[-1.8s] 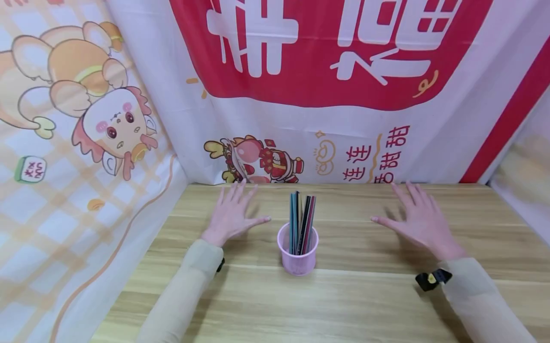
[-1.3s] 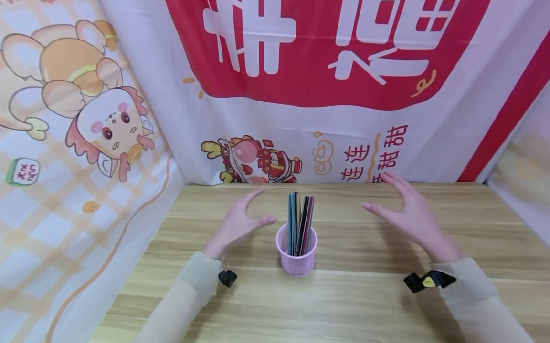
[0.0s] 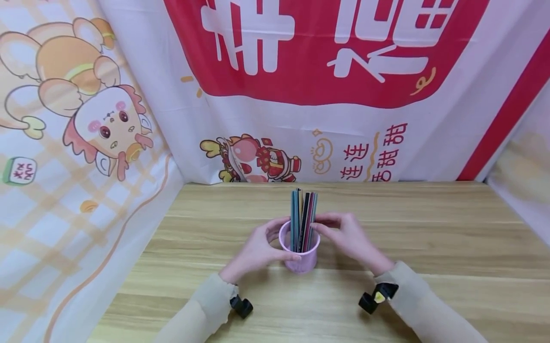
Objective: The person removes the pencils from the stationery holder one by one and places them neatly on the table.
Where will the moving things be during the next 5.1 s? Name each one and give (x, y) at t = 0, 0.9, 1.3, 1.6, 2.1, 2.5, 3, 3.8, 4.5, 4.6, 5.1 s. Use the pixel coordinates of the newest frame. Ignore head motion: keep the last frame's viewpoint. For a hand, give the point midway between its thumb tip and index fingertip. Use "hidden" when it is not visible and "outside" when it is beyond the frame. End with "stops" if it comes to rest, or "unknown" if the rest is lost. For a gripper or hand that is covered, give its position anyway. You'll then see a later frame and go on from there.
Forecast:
teal pencil: (312, 219) (327, 211) (352, 185) (347, 177) (333, 198) (331, 210) stops
right hand: (307, 223) (320, 204) (337, 181) (338, 167) (326, 189) (323, 201) (322, 203) (323, 189) (317, 186) (317, 188) (314, 205)

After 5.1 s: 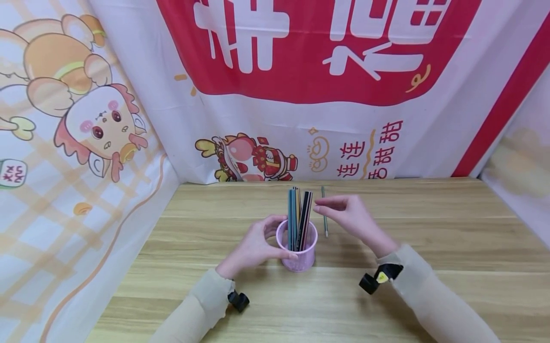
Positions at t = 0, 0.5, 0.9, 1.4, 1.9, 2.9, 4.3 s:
red striped pencil: (308, 221) (308, 221) (307, 221) (307, 221) (308, 221) (317, 211) (339, 187)
right hand: (311, 204) (305, 216) (303, 219) (302, 219) (303, 219) (314, 203) (335, 174)

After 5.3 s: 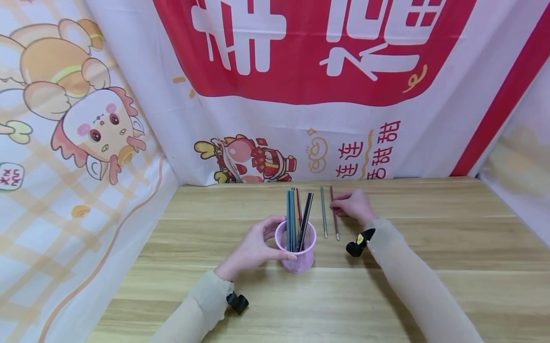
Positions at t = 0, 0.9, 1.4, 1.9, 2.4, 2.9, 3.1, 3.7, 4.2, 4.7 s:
right hand: (327, 202) (327, 201) (328, 190) (325, 175) (318, 187) (312, 206) (307, 213) (300, 222) (301, 222) (303, 218)

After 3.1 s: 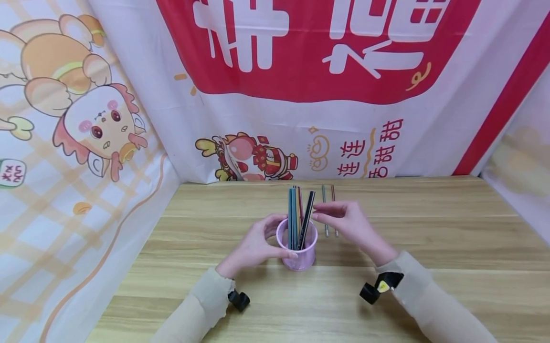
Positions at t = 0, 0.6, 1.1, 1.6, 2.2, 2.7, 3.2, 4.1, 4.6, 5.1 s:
black pencil: (308, 220) (308, 221) (308, 220) (309, 219) (312, 214) (323, 203) (344, 178) (350, 178) (347, 198) (346, 206)
right hand: (309, 211) (302, 221) (303, 220) (305, 217) (310, 210) (323, 193) (343, 170) (347, 168) (342, 183) (341, 195)

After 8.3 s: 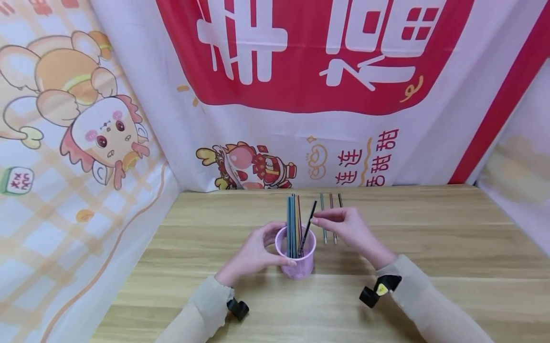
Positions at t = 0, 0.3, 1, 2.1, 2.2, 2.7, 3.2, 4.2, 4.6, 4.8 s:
black pencil: (308, 228) (308, 228) (306, 227) (307, 227) (307, 226) (311, 220) (332, 197) (355, 195) (359, 205) (357, 212)
right hand: (310, 217) (308, 219) (302, 223) (302, 223) (302, 222) (309, 211) (331, 188) (354, 182) (354, 190) (350, 196)

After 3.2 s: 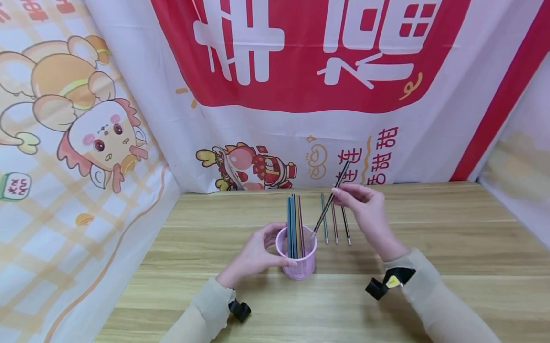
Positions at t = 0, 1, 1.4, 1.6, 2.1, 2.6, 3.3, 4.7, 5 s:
black pencil: (332, 197) (355, 194) (360, 204) (358, 211) (356, 216) stops
right hand: (331, 188) (354, 181) (354, 189) (350, 195) (348, 204) (348, 206) (348, 203) (293, 228) (293, 228)

